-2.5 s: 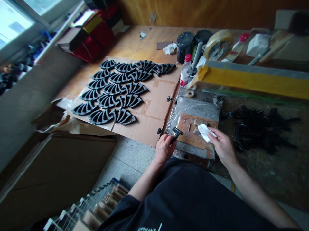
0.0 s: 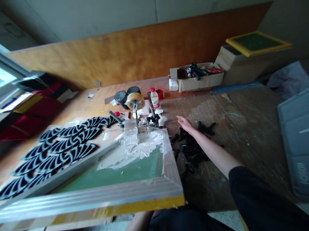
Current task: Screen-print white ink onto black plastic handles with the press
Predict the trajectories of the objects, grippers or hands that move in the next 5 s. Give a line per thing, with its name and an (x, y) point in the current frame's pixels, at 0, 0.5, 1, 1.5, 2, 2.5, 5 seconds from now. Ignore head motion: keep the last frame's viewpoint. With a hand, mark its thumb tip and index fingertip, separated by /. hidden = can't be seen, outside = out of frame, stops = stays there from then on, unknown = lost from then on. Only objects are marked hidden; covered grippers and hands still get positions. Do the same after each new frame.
hinged screen-printing frame: (121, 167) (121, 167) (121, 167) (121, 167) (133, 190) (149, 176) (126, 160)
clear ink squeegee: (131, 132) (131, 132) (131, 132) (131, 132) (131, 132) (135, 161) (129, 128)
black plastic handle: hidden hidden hidden (137, 180) hidden hidden (101, 184)
right hand: (179, 120)/(176, 116) (209, 139)/(203, 136) (173, 160)/(167, 156) (141, 178)/(137, 170) unknown

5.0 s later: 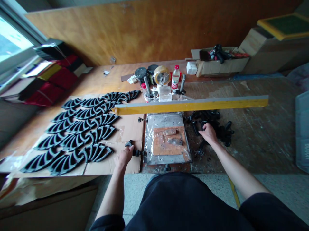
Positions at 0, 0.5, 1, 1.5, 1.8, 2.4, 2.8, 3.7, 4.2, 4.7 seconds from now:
hinged screen-printing frame: (183, 103) (183, 103) (177, 138) (175, 137) (175, 137) (178, 139) (191, 103) (189, 101) (189, 101) (177, 138)
clear ink squeegee: (165, 94) (165, 94) (165, 94) (167, 134) (173, 141) (163, 93) stops
black plastic handle: (203, 126) (167, 138) hidden hidden hidden hidden (169, 137) (144, 145) (115, 154) (115, 154)
left hand: (133, 146)/(130, 152) (133, 115)/(138, 116) (142, 134)/(149, 134) (153, 144)/(152, 138) (153, 144)/(151, 139) (142, 136)/(149, 133) (135, 114)/(147, 114) unknown
right hand: (200, 131)/(203, 128) (173, 140)/(165, 137) (199, 117)/(195, 115) (171, 134)/(168, 135) (176, 140)/(171, 143) (174, 107)/(173, 100) (177, 134)/(179, 133) (204, 131)/(200, 130) (176, 138)/(167, 136) (194, 116)/(192, 113)

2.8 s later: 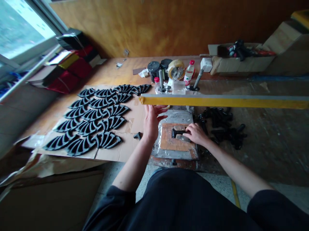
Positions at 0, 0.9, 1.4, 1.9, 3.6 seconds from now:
hinged screen-printing frame: (208, 100) (204, 98) (204, 98) (186, 135) (208, 101)
black plastic handle: (179, 133) (157, 137) (133, 141) stops
right hand: (186, 131)/(189, 130) (214, 131)/(210, 130) (185, 135)/(176, 132) (207, 114)/(204, 111) unknown

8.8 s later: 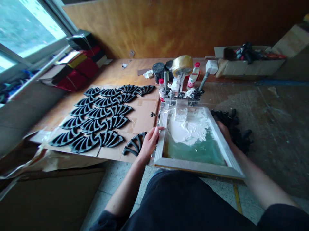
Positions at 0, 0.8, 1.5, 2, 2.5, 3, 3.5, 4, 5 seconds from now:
hinged screen-printing frame: (192, 138) (187, 137) (197, 132) (183, 98) stops
clear ink squeegee: (182, 110) (186, 136) (185, 91) stops
black plastic handle: (144, 136) (144, 136) (144, 136) (144, 136) (132, 138) (136, 134) (135, 132) (130, 127) hidden
black plastic handle: (139, 141) (139, 141) (139, 141) (139, 141) (139, 141) (138, 137) (138, 136) (132, 131) hidden
black plastic handle: (134, 146) (134, 146) (134, 146) (134, 146) (134, 146) (134, 140) (133, 138) (126, 133) hidden
black plastic handle: (129, 151) (129, 151) (129, 151) (129, 151) (129, 151) (129, 144) (127, 142) (120, 137) hidden
black plastic handle: hidden hidden hidden (180, 133) (120, 161) (124, 148) (122, 148) (113, 143) hidden
left hand: (158, 128)/(163, 128) (164, 139)/(162, 133) (152, 117)/(164, 121) (168, 129)/(174, 132) (122, 156)/(130, 159) (127, 145)/(131, 153) (142, 145)/(137, 140) (136, 140)/(132, 136) unknown

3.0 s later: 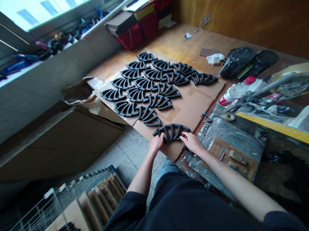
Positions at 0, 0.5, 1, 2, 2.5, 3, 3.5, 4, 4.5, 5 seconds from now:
hinged screen-printing frame: (275, 122) (275, 122) (275, 122) (275, 122) (275, 122) (275, 122) (275, 122) (275, 122) (249, 175) (229, 161)
clear ink squeegee: outside outside outside outside outside outside outside outside outside (255, 165)
black plastic handle: (183, 132) (184, 130) (187, 123) hidden hidden hidden hidden hidden hidden hidden
black plastic handle: (178, 132) (178, 130) (177, 124) hidden hidden hidden hidden hidden hidden hidden
black plastic handle: (172, 132) (172, 130) (170, 122) hidden hidden hidden hidden hidden hidden hidden
black plastic handle: (166, 133) (165, 130) (163, 124) hidden hidden hidden hidden hidden hidden hidden
black plastic handle: (159, 133) (158, 133) (155, 126) hidden hidden hidden hidden hidden hidden hidden
black plastic handle: hidden hidden hidden hidden hidden hidden outside (242, 169) hidden hidden
left hand: (163, 133)/(163, 142) (180, 143)/(175, 134) (176, 135)/(174, 128) unknown

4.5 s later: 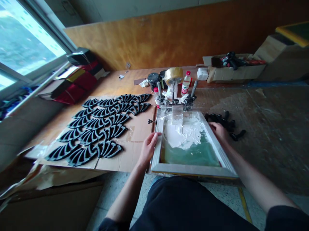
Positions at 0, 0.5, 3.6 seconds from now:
clear ink squeegee: (177, 116) (177, 134) (175, 118)
left hand: (157, 135)/(161, 134) (162, 143)/(160, 137) (157, 139)/(160, 136)
right hand: (208, 123)/(204, 120) (179, 136)/(177, 137) (208, 124)/(205, 122)

